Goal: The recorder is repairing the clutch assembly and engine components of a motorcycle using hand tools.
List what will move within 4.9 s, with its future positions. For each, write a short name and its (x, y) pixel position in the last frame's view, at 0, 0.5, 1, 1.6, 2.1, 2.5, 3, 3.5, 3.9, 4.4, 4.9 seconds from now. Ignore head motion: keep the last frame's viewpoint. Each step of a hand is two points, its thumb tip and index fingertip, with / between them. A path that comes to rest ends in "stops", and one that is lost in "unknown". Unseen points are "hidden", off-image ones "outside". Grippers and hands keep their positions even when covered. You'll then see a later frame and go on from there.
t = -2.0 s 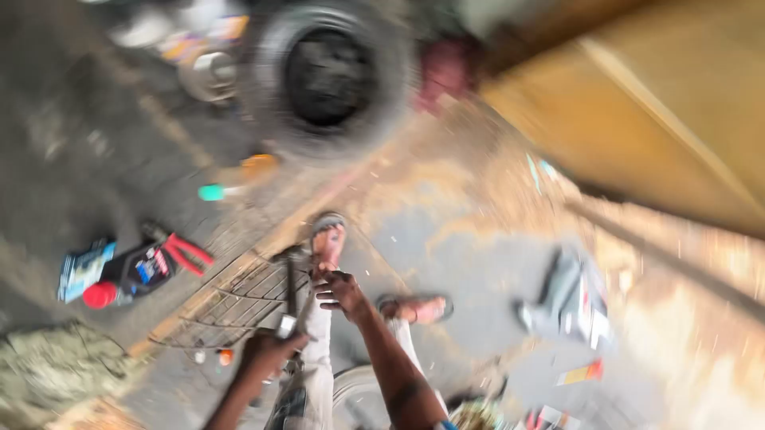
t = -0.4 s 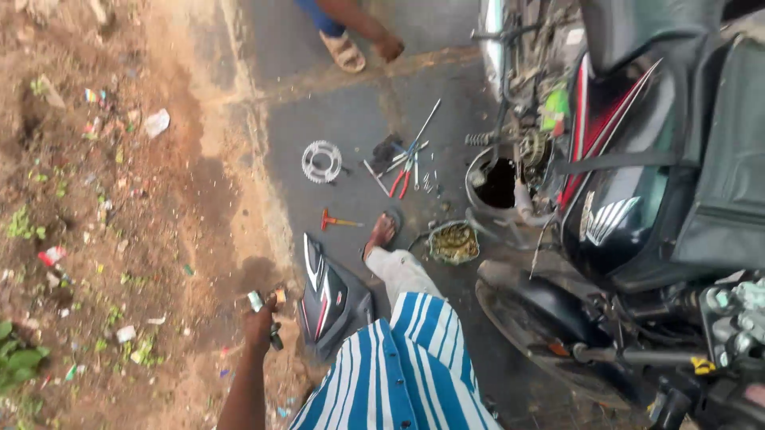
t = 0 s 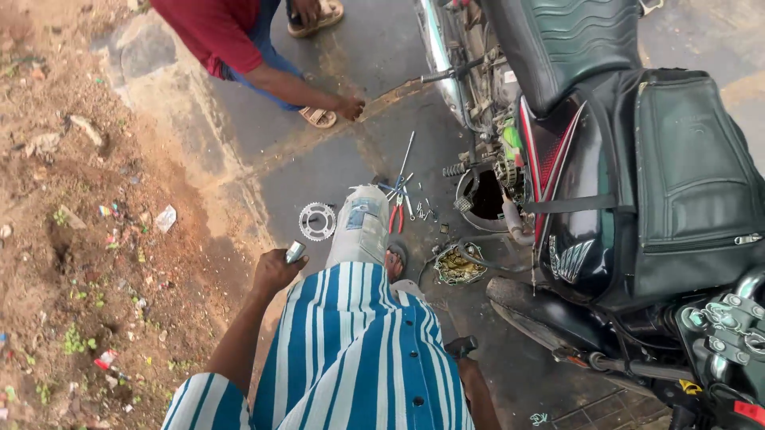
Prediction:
steel impact driver: (294, 252) (357, 133) (402, 150) (408, 184) (427, 164) (426, 152) (423, 144) (428, 160) (429, 159) (426, 150) (426, 145)
socket with blue band: hidden hidden hidden hidden hidden hidden (424, 154) (420, 179) (410, 181) (400, 176) (415, 203)
metal-handled hammer: (460, 348) (444, 319) (401, 210) (382, 201) (384, 178) (389, 147) (381, 175) stops
small dark bit holder: hidden hidden hidden hidden (413, 186) (422, 178) (423, 171) (423, 188) hidden hidden hidden
left hand: (305, 258)/(292, 262) (357, 144)/(353, 134) (404, 158)/(397, 151) (393, 193)/(408, 190) (438, 169)/(435, 172) (435, 157)/(431, 158) (429, 144)/(439, 150) (433, 162)/(436, 165) (434, 161)/(437, 165) (442, 136)/(434, 148) (436, 130)/(434, 136)
right hand: (454, 363)/(453, 374) (433, 309)/(426, 314) (397, 205)/(394, 210) (367, 208)/(381, 204) (377, 198)/(376, 192) (381, 182)/(384, 174) (421, 171)/(431, 166) (418, 179)/(425, 177) (413, 170)/(410, 175) (414, 159)/(404, 173) (426, 192)/(420, 196)

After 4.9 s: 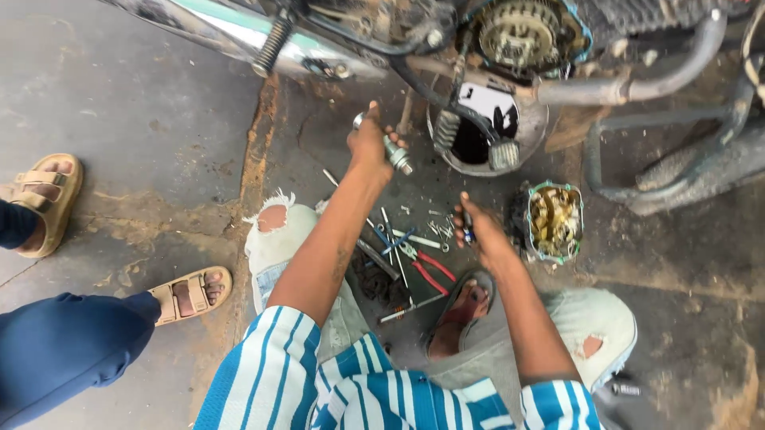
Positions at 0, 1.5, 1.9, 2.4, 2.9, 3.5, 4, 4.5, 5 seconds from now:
steel impact driver: (385, 143) (385, 137) (393, 136) (393, 140) (393, 134) (379, 131) (440, 134) (440, 116) (388, 66)
socket with blue band: (467, 227) (435, 154) (434, 161) (432, 169) (429, 166) (390, 188) hidden hidden hidden
left hand: (373, 106)/(378, 121) (373, 107)/(374, 112) (383, 100)/(384, 109) (389, 107)/(386, 113) (389, 97)/(388, 108) (407, 89)/(387, 92) (459, 133)/(445, 121) (457, 123)/(446, 111) (412, 59)/(395, 54)
right hand: (464, 195)/(458, 211) (433, 165)/(433, 149) (438, 164)/(430, 163) (424, 176)/(429, 161) (422, 174)/(423, 161) (393, 266)/(401, 251) unknown

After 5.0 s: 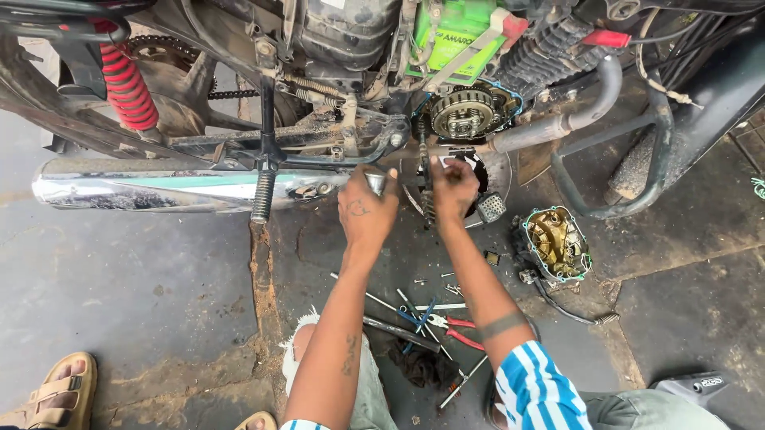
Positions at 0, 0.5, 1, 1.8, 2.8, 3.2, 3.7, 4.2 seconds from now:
steel impact driver: (375, 184) (379, 177) (374, 176) (377, 176) (374, 186) (427, 278) (466, 255) (459, 202)
socket with blue band: hidden hidden hidden hidden hidden (399, 255) (462, 210) (455, 167)
left hand: (393, 173)/(377, 172) (397, 170)/(381, 169) (390, 170)/(371, 167) (394, 174)/(380, 171) (394, 187)/(372, 174) (448, 298)/(453, 291) (447, 195)/(442, 190) (454, 165)/(457, 158)
right hand: (427, 164)/(438, 167) (422, 126)/(429, 140) (423, 124)/(431, 140) (412, 136)/(420, 139) (394, 339)/(401, 346) (462, 261)/(422, 274) (459, 244)/(454, 221) (464, 194)/(452, 196)

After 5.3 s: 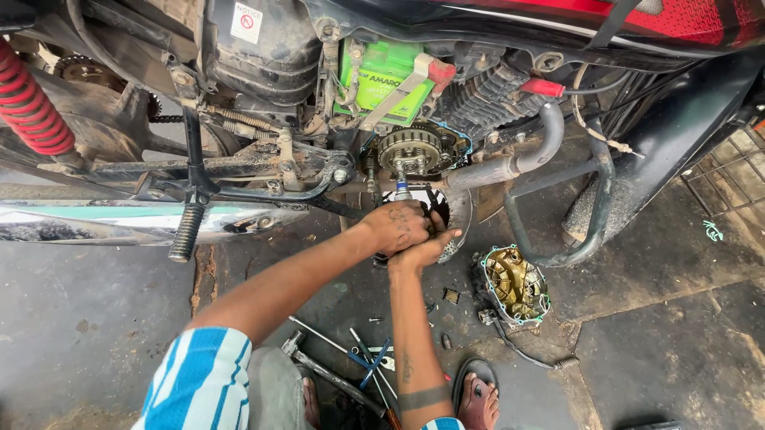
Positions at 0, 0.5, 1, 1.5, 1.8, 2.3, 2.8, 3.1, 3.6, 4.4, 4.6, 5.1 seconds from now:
steel impact driver: (405, 220) (409, 218) (408, 212) (411, 220) (410, 221) (413, 220) (410, 220) (412, 226) (411, 217) (411, 220) (411, 216) (380, 254)
socket with blue band: (402, 186) (404, 185) (403, 179) (406, 183) (405, 184) (407, 183) (404, 183) (406, 189) (407, 179) (406, 181) (396, 191) (368, 219)
metal-handled hammer: (329, 374) (329, 374) (329, 374) (329, 374) (317, 350) (389, 282) (389, 269) (385, 280) (374, 269) (417, 325) (370, 270) (429, 337)
left hand: (409, 234)/(414, 230) (406, 245)/(412, 234) (391, 245)/(408, 234) (398, 247)/(413, 234) (400, 248)/(415, 233) (403, 246)/(413, 233) (402, 249)/(412, 234) (401, 248)/(411, 232) (400, 245)/(412, 232) (399, 246)/(416, 229) (406, 245)/(419, 224) (381, 285)/(394, 262)
right hand: (456, 227)/(428, 210) (463, 237)/(438, 209) (460, 234)/(433, 211) (295, 372)/(310, 343) (301, 363)/(317, 357) (410, 299)/(383, 296) (423, 301)/(388, 283) (417, 302)/(382, 282) (412, 298)/(376, 277) (444, 360)/(418, 323) (419, 315)/(381, 295) (468, 355)/(435, 334)

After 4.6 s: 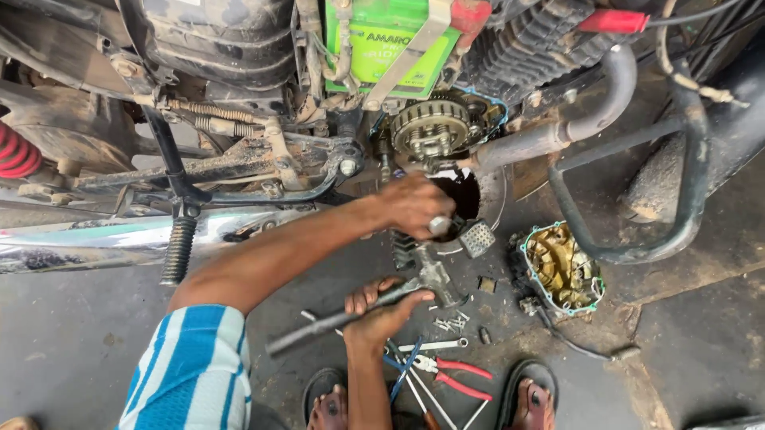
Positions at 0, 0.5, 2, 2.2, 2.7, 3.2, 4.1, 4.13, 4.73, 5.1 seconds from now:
steel impact driver: (430, 215) (397, 264) (423, 228) (422, 220) (418, 220) (413, 202) (400, 208) (402, 211) (406, 203) (406, 210)
socket with blue band: (409, 189) (380, 225) (415, 187) (413, 179) (411, 180) (406, 166) (394, 171) stops
metal-handled hammer: (382, 299) (462, 359) (405, 421) stops
left hand: (427, 249)/(441, 223) (401, 300)/(414, 273) (415, 195)/(406, 180) (422, 187)/(417, 169) (411, 184)/(407, 166) (425, 194)/(419, 206) (394, 226)/(396, 196) (395, 240)/(401, 201) (415, 231)/(417, 226) (392, 237)/(420, 227)
right hand: (449, 335)/(402, 314) (511, 372)/(470, 347) (427, 218)/(417, 218) (425, 201)/(414, 202) (417, 194)/(408, 201) (465, 199)/(436, 197) (462, 211)/(421, 196) (460, 210)/(419, 194) (459, 217)/(417, 181) (479, 226)/(440, 197)

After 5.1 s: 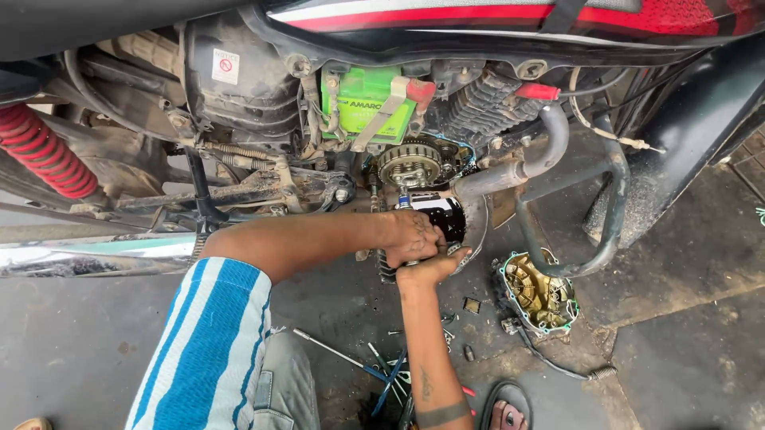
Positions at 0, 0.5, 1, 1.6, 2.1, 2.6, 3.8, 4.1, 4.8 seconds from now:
steel impact driver: (409, 235) (414, 235) (415, 233) (416, 236) (419, 235) (418, 234) (417, 235) (419, 229) (399, 252)
socket with blue band: (403, 199) (408, 200) (409, 197) (412, 199) (413, 199) (410, 197) (410, 199) (412, 192) (390, 212)
metal-handled hammer: (404, 429) (404, 429) (404, 429) (404, 429) (422, 389) (407, 316) (370, 302) (362, 294) (430, 334)
left hand: (396, 259)/(421, 250) (400, 256)/(421, 248) (401, 256)/(419, 247) (406, 267)/(415, 251) (409, 258)/(421, 242) (412, 260)/(422, 245) (408, 255)/(420, 240) (409, 260)/(421, 242) (391, 273)/(407, 251)
right hand: (472, 251)/(439, 225) (477, 251)/(442, 223) (477, 249)/(442, 223) (443, 360)/(460, 369) (413, 396)/(428, 397) (433, 317)/(415, 311) (394, 303)/(375, 289) (399, 312)/(378, 295) (452, 361)/(427, 328)

